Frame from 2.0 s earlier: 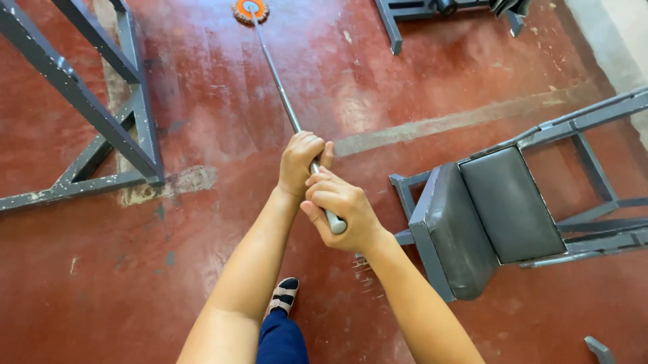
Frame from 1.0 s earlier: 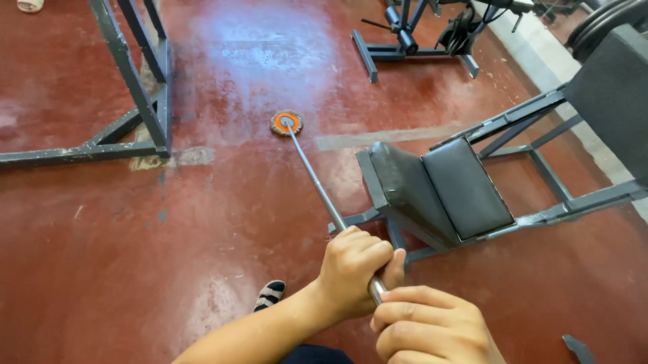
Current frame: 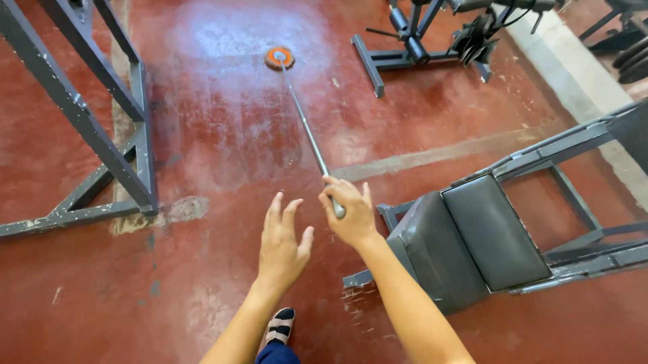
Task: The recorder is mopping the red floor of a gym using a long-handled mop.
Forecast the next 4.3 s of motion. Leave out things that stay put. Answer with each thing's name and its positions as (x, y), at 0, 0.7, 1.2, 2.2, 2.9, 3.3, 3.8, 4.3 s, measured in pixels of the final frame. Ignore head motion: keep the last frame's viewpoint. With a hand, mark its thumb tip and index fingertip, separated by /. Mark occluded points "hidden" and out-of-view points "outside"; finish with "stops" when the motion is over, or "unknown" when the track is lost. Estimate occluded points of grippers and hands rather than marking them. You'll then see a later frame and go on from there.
left hand: (310, 232)/(301, 200) (342, 234)/(341, 194) outside (312, 279)/(310, 257) (468, 343)/(462, 338) (389, 297)/(386, 261) (359, 265)/(359, 246) (372, 270)/(376, 252)
right hand: (323, 198)/(325, 198) (345, 278)/(350, 273) outside (359, 227)/(361, 231) outside (393, 265)/(392, 261) (411, 259)/(414, 264) (403, 239)/(404, 239)

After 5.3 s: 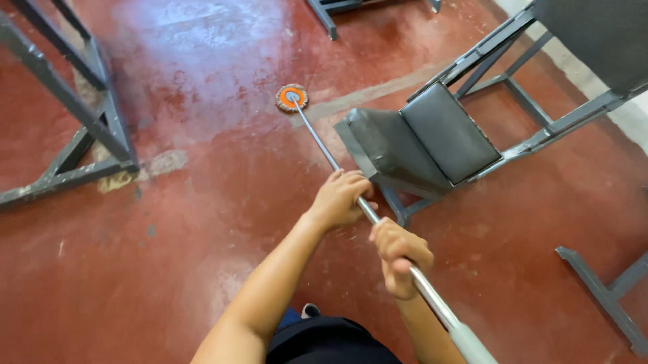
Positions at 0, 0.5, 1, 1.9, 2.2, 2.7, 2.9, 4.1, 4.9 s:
left hand: (374, 212)/(361, 201) (356, 234)/(347, 250) (289, 279)/(273, 282) (327, 244)/(321, 242) (323, 264)/(315, 263) outside outside (339, 256)/(333, 257) (253, 300)/(247, 300)
right hand: (404, 270)/(390, 270) outside outside (336, 357)/(347, 349) outside outside outside outside outside

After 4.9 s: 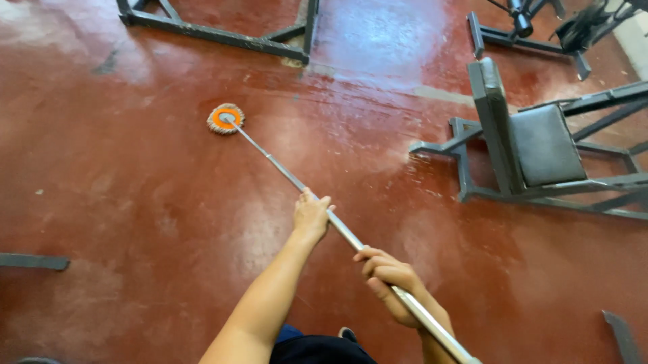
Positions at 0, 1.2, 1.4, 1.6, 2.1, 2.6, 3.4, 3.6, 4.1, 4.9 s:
left hand: (332, 208)/(327, 206) (334, 188)/(324, 188) (284, 207)/(273, 205) (273, 200)/(269, 201) (368, 157)/(361, 158) (338, 166)/(337, 161) (301, 195)/(297, 199) (341, 172)/(339, 172) (377, 154)/(368, 155) (289, 265)/(281, 270)
right hand: (371, 284)/(375, 294) (431, 237)/(425, 245) (382, 249)/(380, 257) (364, 241)/(370, 237) (442, 193)/(448, 198) (433, 185)/(434, 187) (425, 208)/(432, 212) (450, 202)/(455, 206) (478, 188)/(477, 189) (445, 300)/(447, 299)

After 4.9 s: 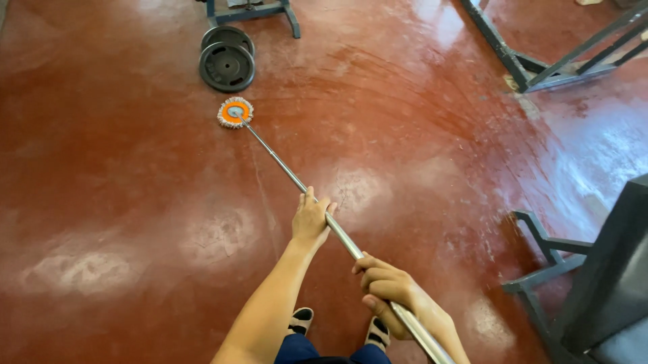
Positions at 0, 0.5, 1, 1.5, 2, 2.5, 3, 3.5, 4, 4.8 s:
left hand: (335, 208)/(328, 206) (461, 252)/(454, 247) (498, 266)/(491, 259) (328, 236)/(322, 234) (347, 237)/(342, 234) (503, 295)/(498, 288) (458, 285)/(451, 278) (289, 252)/(282, 254) (413, 274)/(407, 270) (407, 274)/(396, 275)
right hand: (367, 300)/(370, 307) outside outside outside (394, 354)/outside outside outside outside outside outside

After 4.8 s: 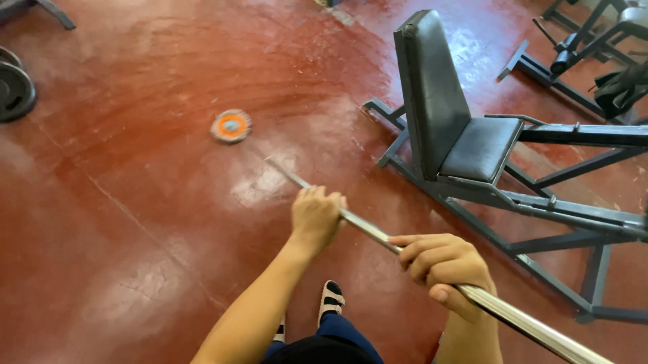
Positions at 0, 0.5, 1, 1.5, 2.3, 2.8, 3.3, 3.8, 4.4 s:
left hand: (341, 201)/(332, 206) (243, 202)/(245, 195) (383, 218)/(384, 213) (397, 223)/(394, 221) (255, 238)/(254, 230) (388, 240)/(387, 234) (350, 234)/(346, 231) (203, 250)/(201, 248) (145, 227)/(143, 223)
right hand: (432, 294)/(436, 296) (275, 300)/(290, 306) (463, 359)/outside outside outside outside outside outside outside

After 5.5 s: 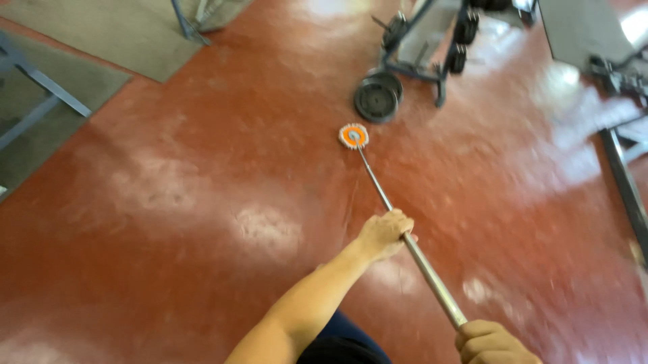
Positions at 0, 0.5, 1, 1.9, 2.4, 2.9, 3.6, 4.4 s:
left hand: (409, 237)/(403, 234) (376, 168)/(373, 165) (252, 113)/(251, 99) outside outside outside outside outside
right hand: outside (438, 245)/(439, 252) (336, 155)/(356, 165) (176, 22)/(185, 33) outside outside outside outside

